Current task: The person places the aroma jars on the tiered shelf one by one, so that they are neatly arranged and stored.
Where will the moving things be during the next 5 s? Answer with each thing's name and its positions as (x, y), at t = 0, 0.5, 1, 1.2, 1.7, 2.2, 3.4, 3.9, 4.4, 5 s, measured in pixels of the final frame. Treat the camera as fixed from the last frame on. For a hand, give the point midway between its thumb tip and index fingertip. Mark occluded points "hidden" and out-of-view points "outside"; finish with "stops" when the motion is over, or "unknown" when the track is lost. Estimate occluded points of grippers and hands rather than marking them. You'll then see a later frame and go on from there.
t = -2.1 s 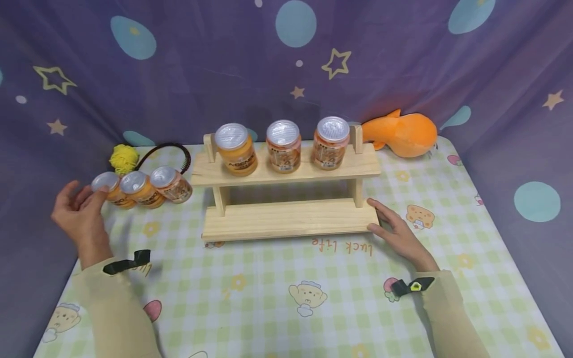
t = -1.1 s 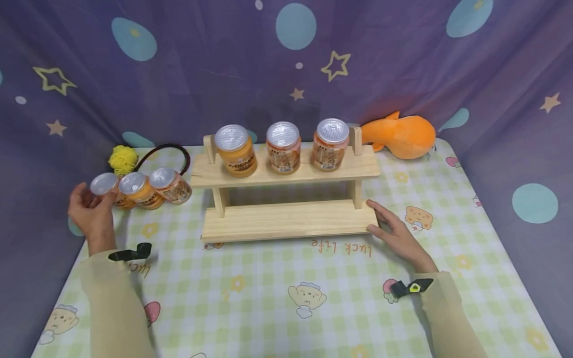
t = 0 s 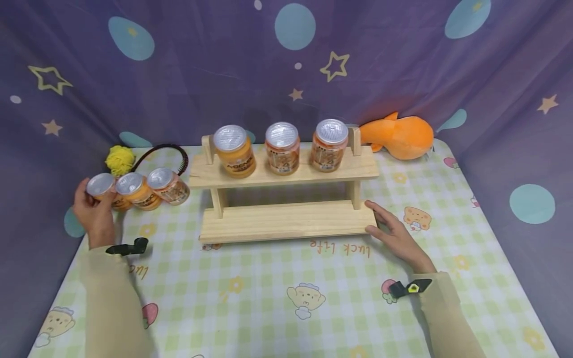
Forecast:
orange aroma jar with silver lid: (109, 191) (107, 195) (99, 203) (96, 205) (101, 208) (126, 207) (213, 205) (256, 204) (290, 206) (324, 208)
left hand: (98, 183) (95, 185) (84, 195) (79, 197) (81, 201) (107, 200) (202, 199) (247, 197) (285, 199) (321, 202)

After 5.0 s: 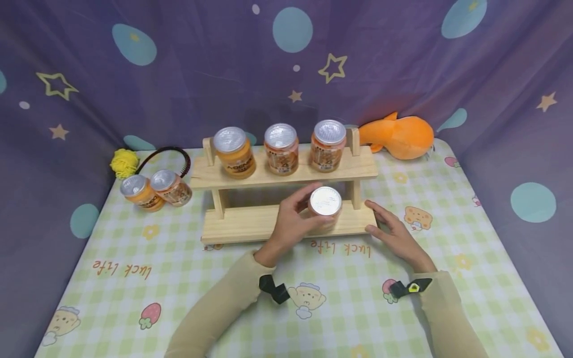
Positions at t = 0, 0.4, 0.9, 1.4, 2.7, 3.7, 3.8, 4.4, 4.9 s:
left hand: (320, 201) (327, 201) (328, 201) (325, 201) (228, 205) (116, 198) (113, 197) (121, 186) (129, 184)

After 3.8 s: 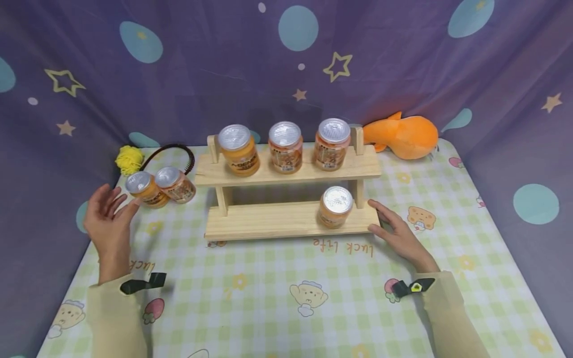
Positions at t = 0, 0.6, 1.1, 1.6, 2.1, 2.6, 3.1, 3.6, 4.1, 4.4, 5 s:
orange aroma jar with silver lid: (147, 190) (147, 190) (147, 188) (147, 189) (145, 190) (138, 196) (136, 203) (139, 208) (158, 207) (167, 207) (193, 207)
left hand: (119, 193) (126, 183) (134, 181) (135, 181) (132, 182) (125, 188) (121, 195) (126, 201) (143, 200) (154, 200) (182, 201)

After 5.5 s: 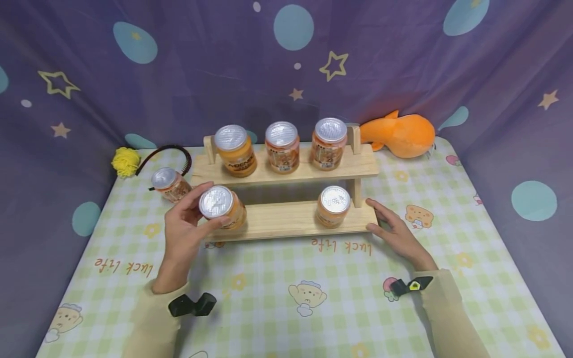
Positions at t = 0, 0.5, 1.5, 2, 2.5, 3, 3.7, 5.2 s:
orange aroma jar with silver lid: (222, 208) (249, 207) (288, 208) stops
left hand: (213, 201) (241, 200) (284, 202) (284, 202) (277, 200) (227, 195) (160, 187) (157, 175)

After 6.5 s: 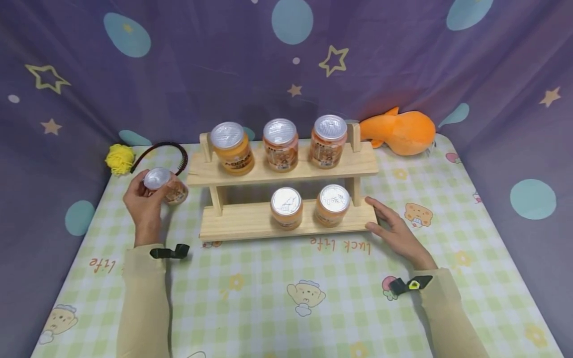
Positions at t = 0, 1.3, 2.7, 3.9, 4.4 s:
peach aroma jar with silver lid: (166, 186) (151, 194) (208, 202) (242, 207) (241, 208)
left hand: (154, 176) (137, 185) (197, 192) (234, 199) (234, 201)

